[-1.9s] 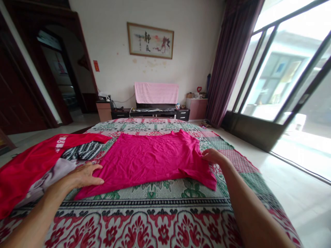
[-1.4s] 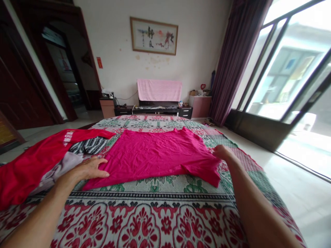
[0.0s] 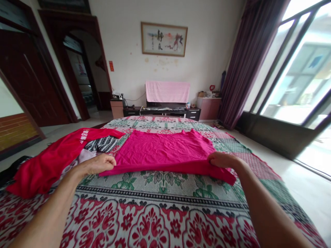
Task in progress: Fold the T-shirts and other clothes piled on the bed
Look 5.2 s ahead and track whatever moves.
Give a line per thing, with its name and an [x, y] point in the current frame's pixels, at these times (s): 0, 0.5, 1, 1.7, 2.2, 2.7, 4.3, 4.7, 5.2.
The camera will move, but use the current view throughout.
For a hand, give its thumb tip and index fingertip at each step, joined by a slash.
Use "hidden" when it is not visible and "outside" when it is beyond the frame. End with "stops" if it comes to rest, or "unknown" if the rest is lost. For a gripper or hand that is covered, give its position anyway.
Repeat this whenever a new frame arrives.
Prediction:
left hand: [113, 167]/[113, 170] [124, 146]/[120, 145] unknown
right hand: [212, 164]/[211, 167] [209, 142]/[210, 145] [210, 153]/[215, 160] [217, 147]/[215, 152] [212, 156]/[204, 147] [212, 152]/[210, 144] [221, 156]/[221, 155] [197, 151]/[194, 146] [196, 149]/[195, 147]

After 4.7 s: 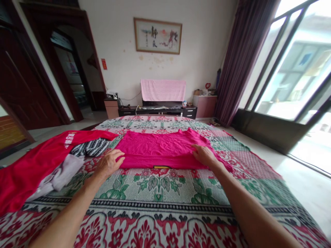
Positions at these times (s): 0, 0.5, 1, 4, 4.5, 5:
left hand: [123, 157]/[125, 155] [130, 162]/[128, 157] [128, 162]/[127, 156] [124, 139]/[124, 140] [130, 144]/[129, 143] [122, 133]/[120, 132]
right hand: [194, 151]/[191, 146] [194, 149]/[192, 146] [207, 151]/[205, 149] [202, 135]/[200, 133] unknown

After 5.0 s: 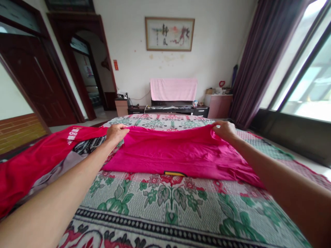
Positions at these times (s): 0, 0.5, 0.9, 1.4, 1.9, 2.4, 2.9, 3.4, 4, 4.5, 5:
left hand: [129, 131]/[127, 129] [124, 141]/[125, 138] [134, 129]/[135, 126] [124, 142]/[128, 141] [124, 149]/[128, 150] [123, 150]/[128, 150] [123, 148]/[126, 147] [153, 148]/[158, 145] [213, 157]/[211, 151] [209, 153]/[209, 145] [207, 156]/[209, 156]
right hand: [214, 128]/[212, 126] [223, 140]/[217, 139] [208, 129]/[204, 126] [213, 141]/[209, 140] [228, 143]/[223, 140] [219, 143]/[216, 136] [223, 141]/[224, 147] [231, 140]/[227, 141] [232, 147]/[223, 144] [227, 144]/[223, 140] [234, 138]/[232, 140]

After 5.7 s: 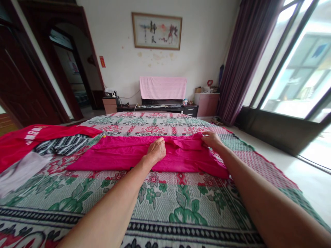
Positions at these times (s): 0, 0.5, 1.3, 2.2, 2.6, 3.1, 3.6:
left hand: [164, 147]/[166, 146] [167, 148]/[171, 147] [172, 151]/[179, 147] [97, 149]/[99, 144] [97, 146]/[101, 145] [95, 148]/[100, 145] [86, 149]/[94, 146]

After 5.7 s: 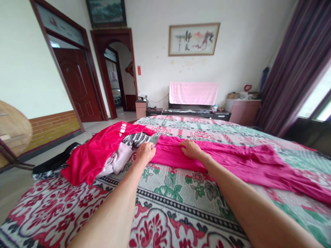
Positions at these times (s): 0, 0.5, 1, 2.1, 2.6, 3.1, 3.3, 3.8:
magenta T-shirt: [217, 158] [222, 159] [221, 160] [245, 163] stops
left hand: [155, 148]/[154, 147] [156, 158]/[149, 157] [156, 154]/[155, 155] [183, 155]/[185, 151] [180, 154]/[182, 154] [181, 164]/[181, 153] [183, 163]/[182, 154] [179, 164]/[181, 161]
right hand: [184, 148]/[178, 146] [156, 142]/[159, 144] [161, 139]/[161, 140] [199, 141]/[200, 137] [202, 148]/[197, 141] [194, 151]/[190, 150] stops

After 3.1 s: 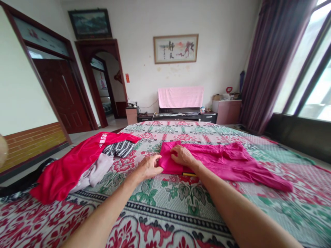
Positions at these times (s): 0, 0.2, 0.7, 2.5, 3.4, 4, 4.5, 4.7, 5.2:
magenta T-shirt: [215, 161] [214, 161] [215, 161] [197, 163] [201, 166] stops
left hand: [160, 169]/[161, 158] [161, 167]/[162, 158] [157, 168]/[161, 165] [139, 160]/[135, 162] [159, 158]/[159, 159] [164, 165]/[163, 161] [166, 166]/[165, 161] [167, 167]/[164, 161] [166, 169]/[164, 159]
right hand: [173, 154]/[170, 153] [173, 156]/[170, 155] [174, 156]/[171, 155] [150, 146]/[150, 146] [179, 149]/[179, 143] [184, 152]/[181, 143] stops

